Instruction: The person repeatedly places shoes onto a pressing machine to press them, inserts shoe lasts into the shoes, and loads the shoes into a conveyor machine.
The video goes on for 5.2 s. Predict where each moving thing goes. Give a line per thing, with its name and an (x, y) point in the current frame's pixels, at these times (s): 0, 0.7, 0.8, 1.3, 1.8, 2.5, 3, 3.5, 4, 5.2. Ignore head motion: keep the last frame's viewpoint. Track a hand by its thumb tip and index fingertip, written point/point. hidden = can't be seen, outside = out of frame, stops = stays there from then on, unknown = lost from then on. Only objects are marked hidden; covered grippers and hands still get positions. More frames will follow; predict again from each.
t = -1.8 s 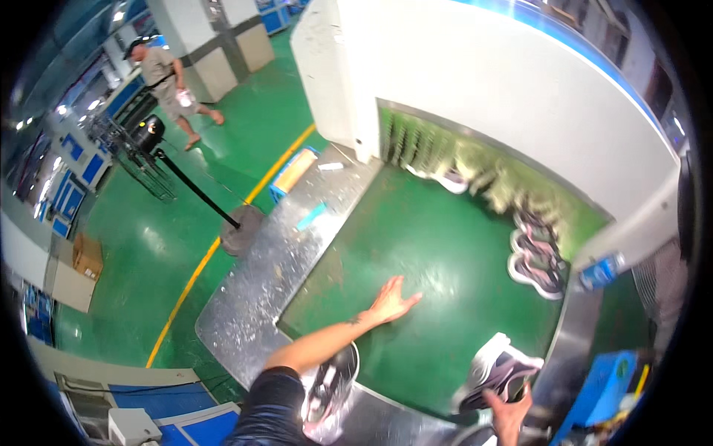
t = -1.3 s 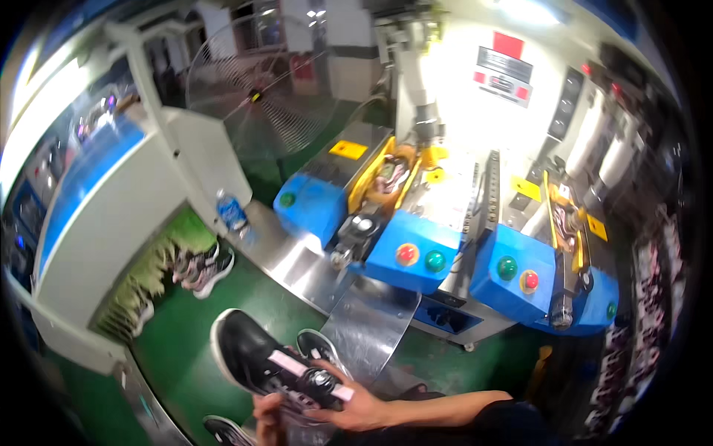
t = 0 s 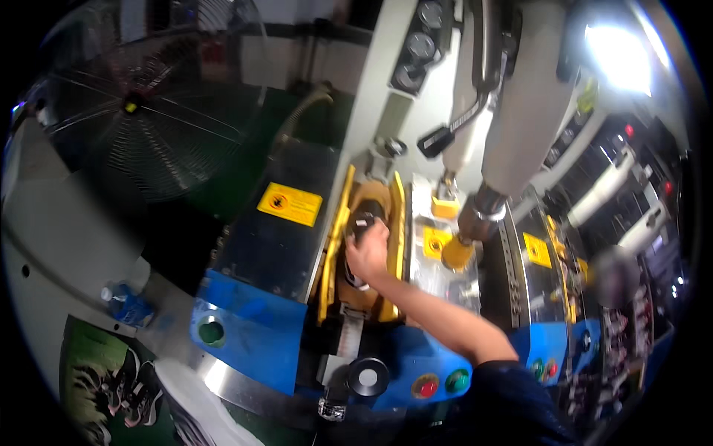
black and pink sneaker: (200, 410) outside outside outside hidden hidden hidden hidden hidden hidden
left hand: outside/(194, 440) outside outside unknown
right hand: (350, 237)/(378, 217) (467, 410)/(482, 383) (464, 421)/(481, 389) outside outside unknown

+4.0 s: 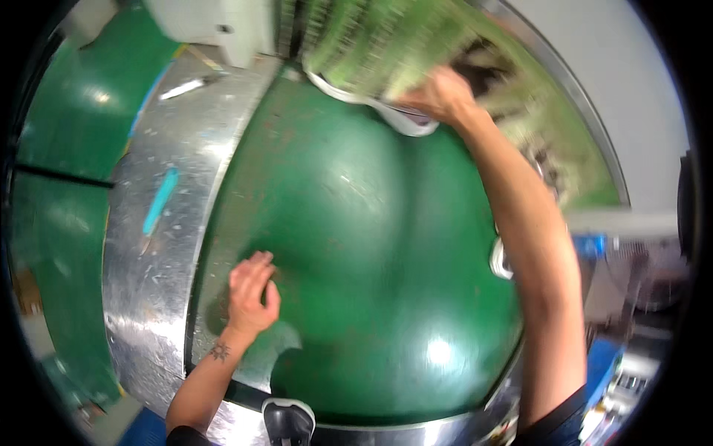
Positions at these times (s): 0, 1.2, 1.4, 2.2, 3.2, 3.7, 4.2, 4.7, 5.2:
black and pink sneaker: hidden outside outside outside outside outside (446, 440) stops
black and pink sneaker: (379, 106) outside outside outside outside stops
black and pink sneaker: (504, 259) (504, 259) (504, 259) (504, 259) (504, 259) (504, 259) (504, 259) (536, 260) (520, 419)
left hand: (264, 280)/(266, 262) outside outside outside outside/(405, 441) outside (416, 425)/(429, 387) (380, 180)/(400, 142) outside/(535, 441)
right hand: (396, 97)/(418, 80) outside outside outside outside outside outside (543, 286)/(567, 264) unknown

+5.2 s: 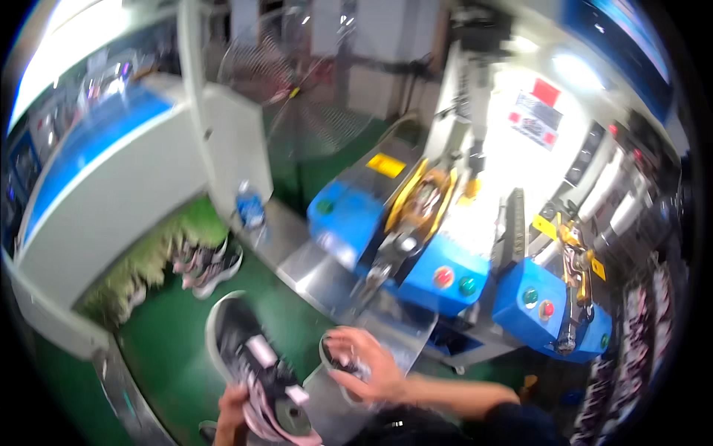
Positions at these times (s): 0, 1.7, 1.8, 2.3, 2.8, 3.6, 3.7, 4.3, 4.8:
black and pink sneaker: (424, 201) (310, 303) (336, 292) (387, 332) (428, 423) outside outside hidden hidden
black and pink sneaker: (340, 359) (340, 359) (340, 359) (340, 359) (340, 359) outside outside hidden hidden
black and pink sneaker: (256, 374) (437, 205) (437, 211) (428, 215) (428, 215) hidden hidden hidden hidden
left hand: (239, 384)/(263, 369) (298, 355)/(283, 347) (320, 340)/(302, 326) (374, 368)/(359, 357) (392, 418)/(389, 403) (394, 434)/(410, 429) outside unknown
right hand: (331, 376)/(331, 337) (427, 207)/(444, 206) (425, 214)/(440, 213) (469, 334)/(471, 306) (419, 410)/(404, 413) outside outside unknown

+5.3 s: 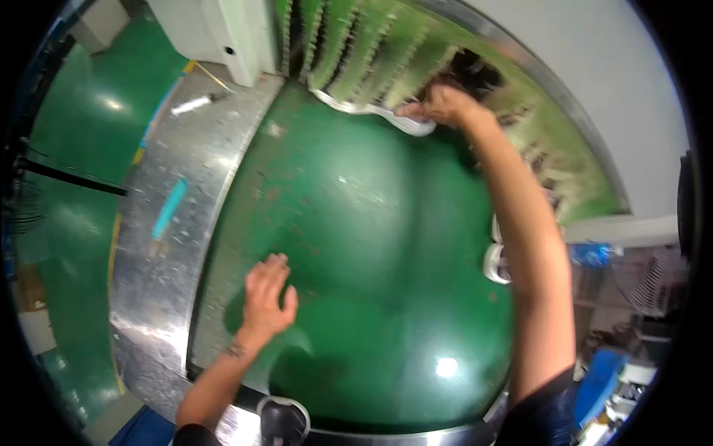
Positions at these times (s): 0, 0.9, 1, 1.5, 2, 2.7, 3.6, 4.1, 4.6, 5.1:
black and pink sneaker: (377, 109) hidden hidden outside outside outside stops
left hand: (289, 294)/(286, 271) outside outside outside outside outside outside outside outside/(411, 432) (308, 289)/(297, 251)

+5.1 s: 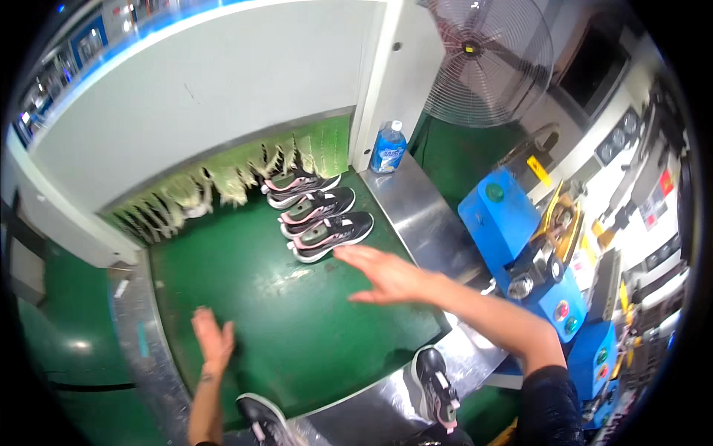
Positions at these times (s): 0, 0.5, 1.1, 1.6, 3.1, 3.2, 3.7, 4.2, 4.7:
black and pink sneaker: (544, 218) (544, 218) (544, 218) (562, 243) (513, 346) (518, 370) outside outside hidden
black and pink sneaker: (331, 236) (372, 357) (496, 400) (587, 355) (611, 287) (611, 287) (611, 287) hidden hidden
left hand: (227, 328)/(206, 311) (200, 326)/(182, 312) (472, 420)/(472, 386) (578, 251)/(568, 224) (516, 391)/(512, 362) (525, 409)/(520, 381) unknown
right hand: (354, 299)/(341, 254) (360, 378)/(384, 343) outside/(512, 410) (583, 397)/(580, 390) (583, 388)/(611, 364) (561, 414)/(585, 392) outside (463, 440)/(484, 421) unknown

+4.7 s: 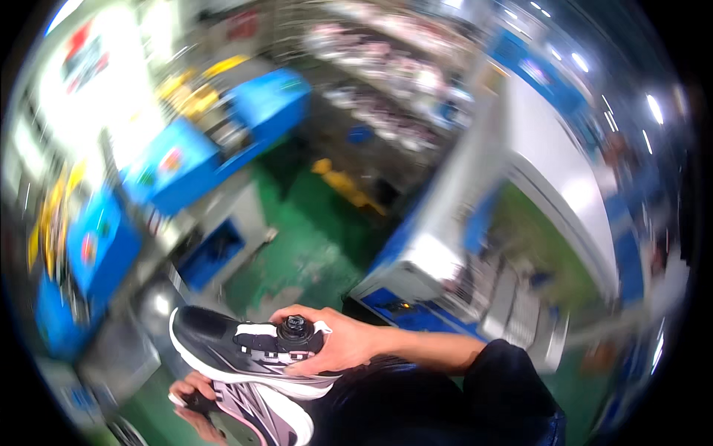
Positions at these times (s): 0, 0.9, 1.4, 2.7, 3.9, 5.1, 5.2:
black and pink sneaker: (254, 351) (575, 306) hidden hidden hidden hidden hidden
black and pink sneaker: (254, 413) (522, 294) hidden hidden hidden hidden hidden
black and pink sneaker: (106, 190) (106, 190) (106, 190) (106, 190) (342, 164) (319, 344) (326, 361)
black and pink sneaker: hidden hidden hidden hidden (421, 56) outside outside
left hand: (176, 414)/(189, 394) (466, 348)/(470, 329) outside outside (404, 45)/(359, 55) (344, 276)/(328, 274) (358, 301)/(334, 299)
right hand: (299, 374)/(280, 327) (480, 352)/(481, 352) outside outside (432, 80)/(425, 88) (277, 126)/(263, 96) (300, 132)/(280, 105)

